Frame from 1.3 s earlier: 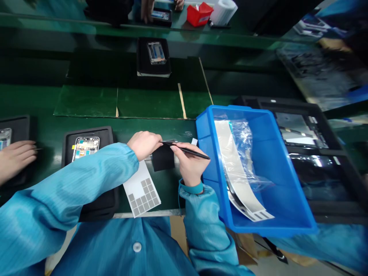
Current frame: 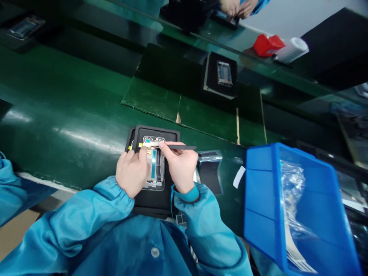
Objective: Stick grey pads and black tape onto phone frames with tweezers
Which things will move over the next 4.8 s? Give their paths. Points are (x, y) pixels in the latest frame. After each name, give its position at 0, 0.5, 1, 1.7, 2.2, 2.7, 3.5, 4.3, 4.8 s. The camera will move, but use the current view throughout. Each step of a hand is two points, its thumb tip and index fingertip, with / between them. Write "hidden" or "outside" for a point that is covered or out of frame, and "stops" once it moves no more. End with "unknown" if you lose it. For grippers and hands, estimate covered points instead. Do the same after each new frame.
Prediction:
black tweezers: (177, 147) (172, 142) (172, 143) (172, 143) (171, 143) (179, 145) (203, 213) (206, 214) (233, 216)
white sheet of grey pads: (182, 216) (182, 216) (182, 216) (182, 216) (182, 216) (182, 216) hidden hidden (187, 190)
right hand: (160, 142)/(161, 144) (154, 142)/(157, 144) (154, 142)/(157, 144) (154, 143)/(157, 144) (154, 143)/(157, 144) (164, 144)/(167, 144) (188, 210)/(190, 209) (192, 211)/(194, 211) (204, 208)/(213, 208)

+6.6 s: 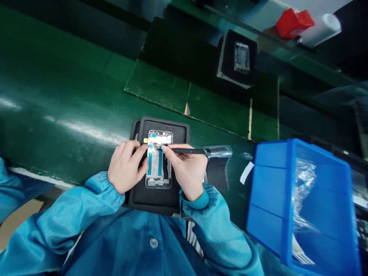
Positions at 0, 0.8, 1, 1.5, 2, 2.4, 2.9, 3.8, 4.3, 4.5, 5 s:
black tweezers: (183, 150) (182, 150) (194, 157) (209, 195) (227, 222) (224, 213) (223, 202) (236, 209) (224, 211) (211, 201) (193, 187)
black tray with phone frame: (160, 165) (160, 165) (160, 165) (157, 165) (82, 120) (69, 112) (69, 112) (69, 112) (69, 112) hidden hidden
small grey pad: hidden hidden hidden hidden hidden hidden (203, 193) (206, 197) (180, 197) (167, 187) (156, 179)
left hand: (146, 157)/(147, 145) (149, 159)/(155, 147) (151, 160)/(158, 148) (140, 157)/(137, 141) (73, 116)/(68, 108) (179, 183)/(182, 175) (188, 194)/(195, 183) (189, 194)/(195, 183) (174, 190)/(174, 191) (162, 183)/(162, 185) (151, 176)/(152, 179)
right hand: (163, 146)/(167, 147) (163, 147)/(167, 146) (173, 151)/(177, 150) (190, 183)/(195, 182) (205, 214)/(208, 210) (207, 206)/(208, 204) (209, 197)/(209, 193) (215, 200)/(220, 200) (192, 201)/(204, 202) (182, 192)/(191, 190) (168, 183)/(174, 180)

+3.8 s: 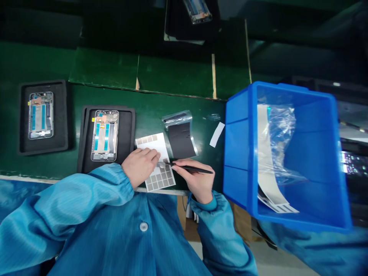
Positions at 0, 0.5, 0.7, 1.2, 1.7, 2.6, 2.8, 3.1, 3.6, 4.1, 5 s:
black tweezers: (190, 169) (147, 165) (136, 159) (123, 151) (126, 125) (120, 123) (120, 123) (120, 123) (119, 124) (120, 124) (149, 136)
white sheet of grey pads: (155, 162) (145, 150) stops
small grey pad: (162, 164) (117, 164) (105, 158) (97, 154) (104, 129) (102, 127) (102, 127) (102, 127) (102, 127) (102, 127) hidden
left hand: (153, 166)/(159, 156) (115, 160)/(117, 161) (104, 156)/(105, 159) (94, 153)/(97, 155) (112, 161)/(109, 155) (100, 141)/(98, 132) (100, 141)/(99, 132) (101, 142)/(100, 131) (101, 141)/(99, 130) (102, 141)/(100, 130) (102, 146)/(107, 133)
right hand: (173, 166)/(176, 164) (127, 165)/(128, 161) (118, 160)/(119, 154) (107, 155)/(109, 150) (109, 125)/(116, 125) (104, 125)/(110, 125) (105, 125)/(110, 125) (105, 125)/(110, 125) (105, 125)/(110, 125) (105, 125)/(109, 126) (134, 133)/(141, 132)

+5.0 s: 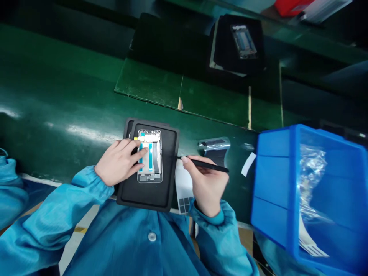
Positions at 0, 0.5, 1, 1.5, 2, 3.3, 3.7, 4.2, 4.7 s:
black tweezers: (202, 164) (261, 182) (269, 169) (268, 173) (266, 172) (170, 136) (170, 137) (169, 140) (201, 170)
black tape sheet on clear film: (214, 153) (214, 153) (221, 163) (222, 165) (221, 165) (213, 154) stops
left hand: (143, 162)/(147, 149) (208, 162)/(209, 151) (216, 150)/(216, 148) (223, 153)/(215, 154) (222, 153)/(214, 154) (140, 148)/(143, 141) (140, 149)/(143, 141) (142, 151)/(148, 141) (134, 148)/(129, 138)
right hand: (184, 158)/(188, 156) (240, 171)/(243, 170) (250, 160)/(253, 159) (245, 162)/(248, 161) (243, 160)/(246, 159) (151, 136)/(155, 137) (151, 137)/(155, 138) (154, 138)/(157, 139) (182, 161)/(186, 160)

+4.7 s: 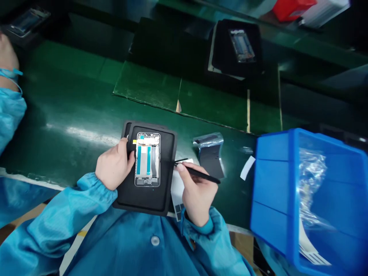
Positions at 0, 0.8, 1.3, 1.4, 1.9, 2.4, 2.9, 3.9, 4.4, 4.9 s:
black tweezers: (197, 172) (231, 190) (264, 177) (262, 172) (262, 173) (274, 171) (184, 152) (160, 148) stops
black tray with phone frame: (147, 167) (97, 133) hidden hidden hidden hidden hidden hidden hidden hidden
black tape sheet on clear film: (210, 155) (210, 155) (207, 158) (207, 159) (212, 165) (211, 161) (211, 155) stops
left hand: (131, 150)/(126, 140) (119, 123)/(112, 111) (206, 149)/(209, 141) (209, 148)/(210, 144) (219, 154)/(212, 152) (212, 151)/(208, 141) (124, 157)/(126, 146) (131, 158)/(134, 148) (131, 158)/(134, 147) (132, 160)/(139, 149)
right hand: (179, 163)/(182, 162) (210, 181)/(214, 178) (243, 167)/(245, 165) (242, 164)/(244, 161) (237, 162)/(244, 160) (248, 159)/(252, 158) (167, 149)/(170, 149) (144, 146)/(148, 146) stops

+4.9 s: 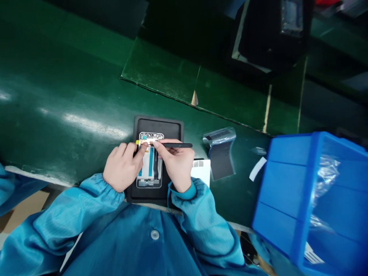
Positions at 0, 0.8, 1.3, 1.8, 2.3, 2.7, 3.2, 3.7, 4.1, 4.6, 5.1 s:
black tweezers: (173, 145) (241, 211) (237, 212) (239, 211) (247, 217) (205, 195) (180, 158) (173, 152) stops
white sheet of grey pads: (200, 173) (199, 187) (198, 185) (197, 184) (202, 176) stops
small grey pad: hidden hidden (206, 197) (206, 197) (200, 202) (167, 188) (152, 151) (147, 150) stops
left hand: (139, 156)/(147, 144) (199, 195)/(209, 179) (196, 193)/(209, 179) (196, 193)/(209, 179) (199, 198)/(196, 198) (166, 182)/(165, 185) (138, 158)/(140, 149) stops
right hand: (155, 141)/(158, 141) (219, 202)/(224, 201) (217, 203)/(222, 203) (218, 203)/(225, 203) (213, 206)/(225, 207) (179, 190)/(186, 188) (159, 154)/(164, 153) (154, 149)/(158, 149) stops

